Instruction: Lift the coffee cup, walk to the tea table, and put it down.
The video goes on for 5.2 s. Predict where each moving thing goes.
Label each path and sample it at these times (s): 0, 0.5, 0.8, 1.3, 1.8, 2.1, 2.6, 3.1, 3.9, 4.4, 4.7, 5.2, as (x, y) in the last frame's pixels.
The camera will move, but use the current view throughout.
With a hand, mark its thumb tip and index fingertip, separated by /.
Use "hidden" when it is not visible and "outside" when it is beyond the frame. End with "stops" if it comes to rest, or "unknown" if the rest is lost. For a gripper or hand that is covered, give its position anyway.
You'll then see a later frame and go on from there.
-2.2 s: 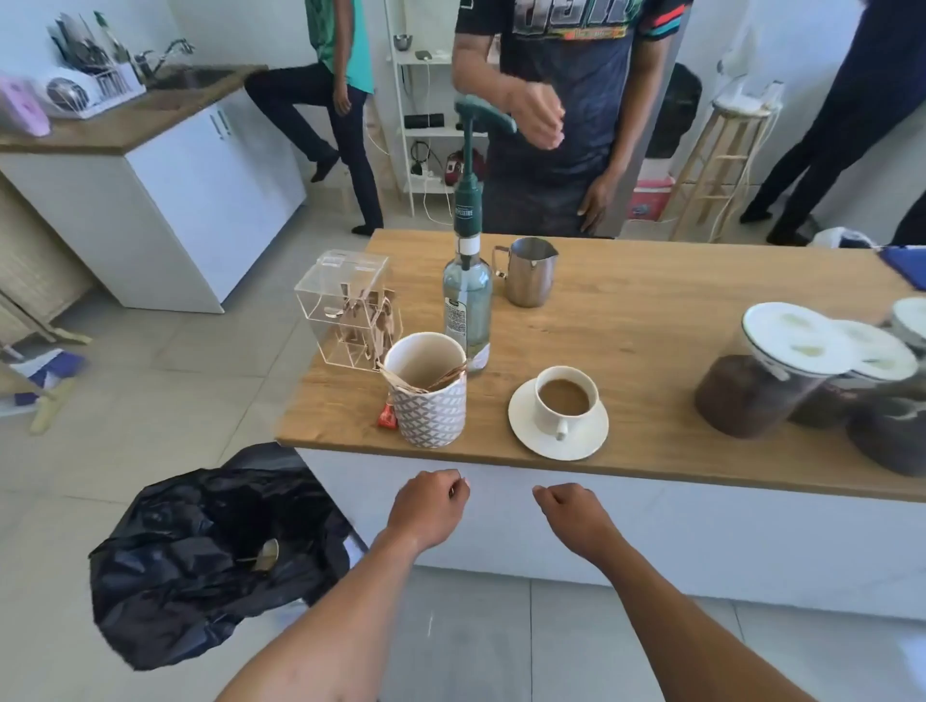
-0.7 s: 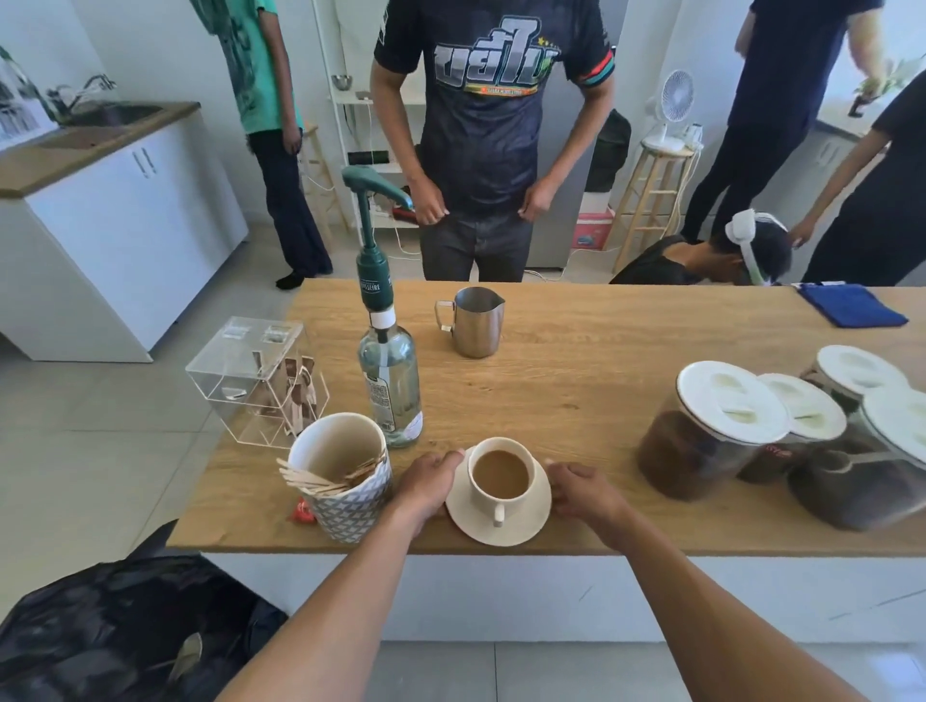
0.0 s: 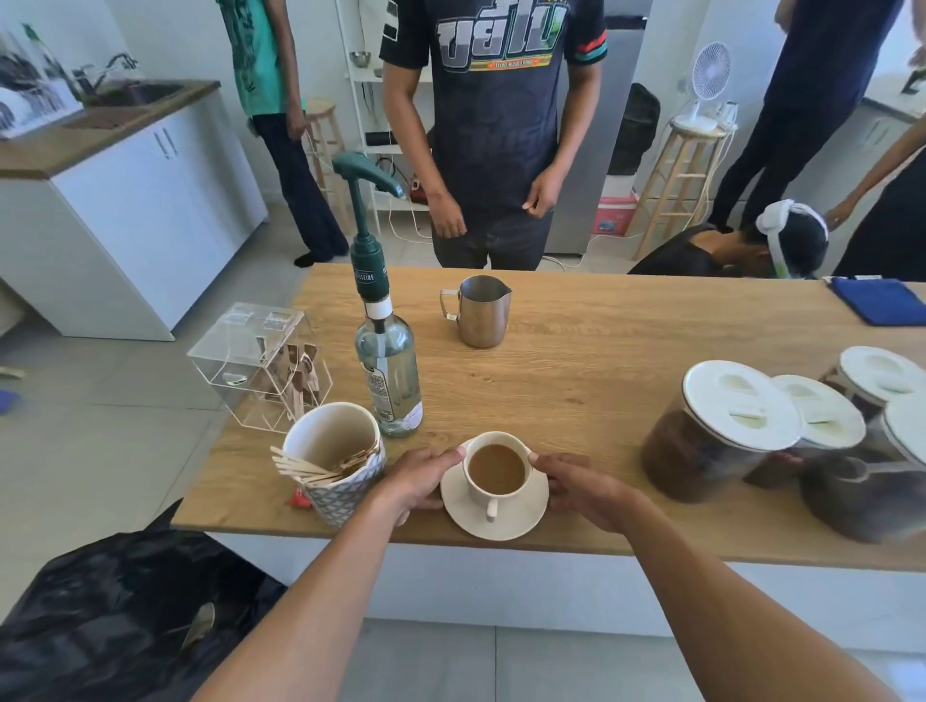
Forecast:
white coffee cup with saucer: (495, 481) (498, 482) (504, 481) (533, 484) (572, 507) (619, 533) (732, 628) outside hidden hidden hidden hidden
left hand: (466, 448)/(458, 458) (468, 453)/(464, 468) (474, 452)/(468, 467) (504, 452)/(499, 472) (547, 470)/(542, 487) (594, 489)/(586, 510) (727, 585)/(695, 592) outside unknown
right hand: (527, 458)/(520, 467) (531, 463)/(523, 471) (537, 462)/(527, 468) (569, 467)/(559, 475) (615, 498)/(603, 504) (667, 531)/(652, 536) (799, 648)/(774, 640) outside unknown

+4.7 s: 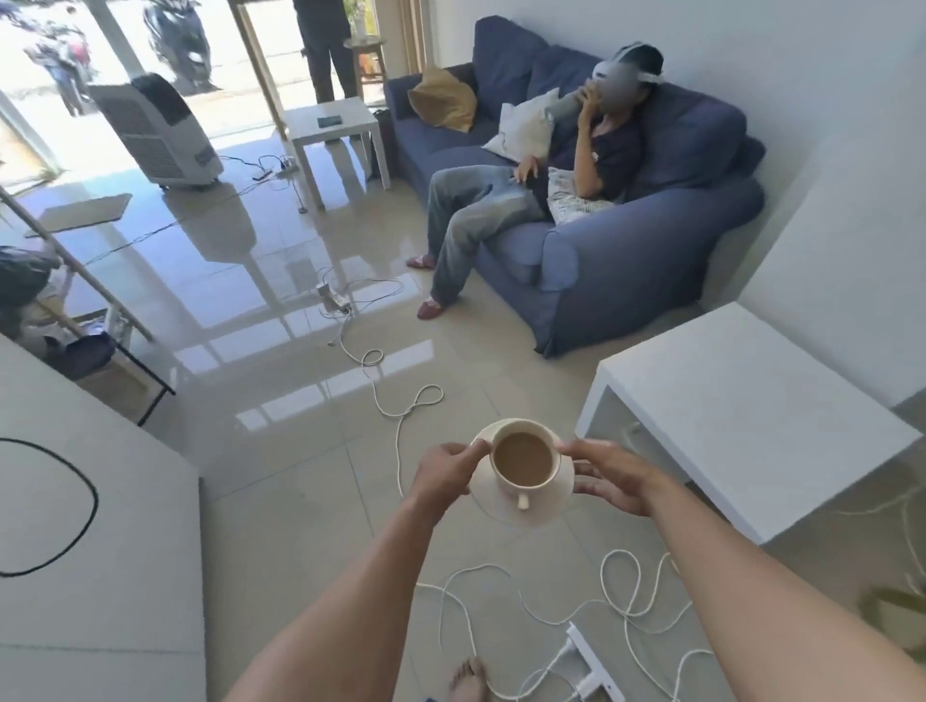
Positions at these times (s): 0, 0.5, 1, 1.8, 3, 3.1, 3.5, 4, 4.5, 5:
white coffee cup with saucer: (522, 468) (549, 418) (613, 408) (742, 368) (812, 346) (812, 347) (800, 358) (785, 371) (772, 384) (768, 390)
left hand: (490, 445)/(483, 468) (524, 390)/(513, 413) (593, 377)/(581, 399) (727, 338)/(705, 351) (798, 327)/(767, 341) (798, 328)/(767, 343) (791, 339)/(771, 355) (779, 350)/(770, 365) (767, 363)/(757, 375) (763, 369)/(754, 381)
right hand: (555, 451)/(548, 453) (578, 407)/(575, 415) (646, 408)/(640, 413) (775, 375)/(774, 377) (842, 349)/(847, 354) (842, 349)/(845, 355) (826, 362)/(827, 368) (805, 376)/(801, 385) (792, 390)/(792, 400) (791, 391)/(793, 409)

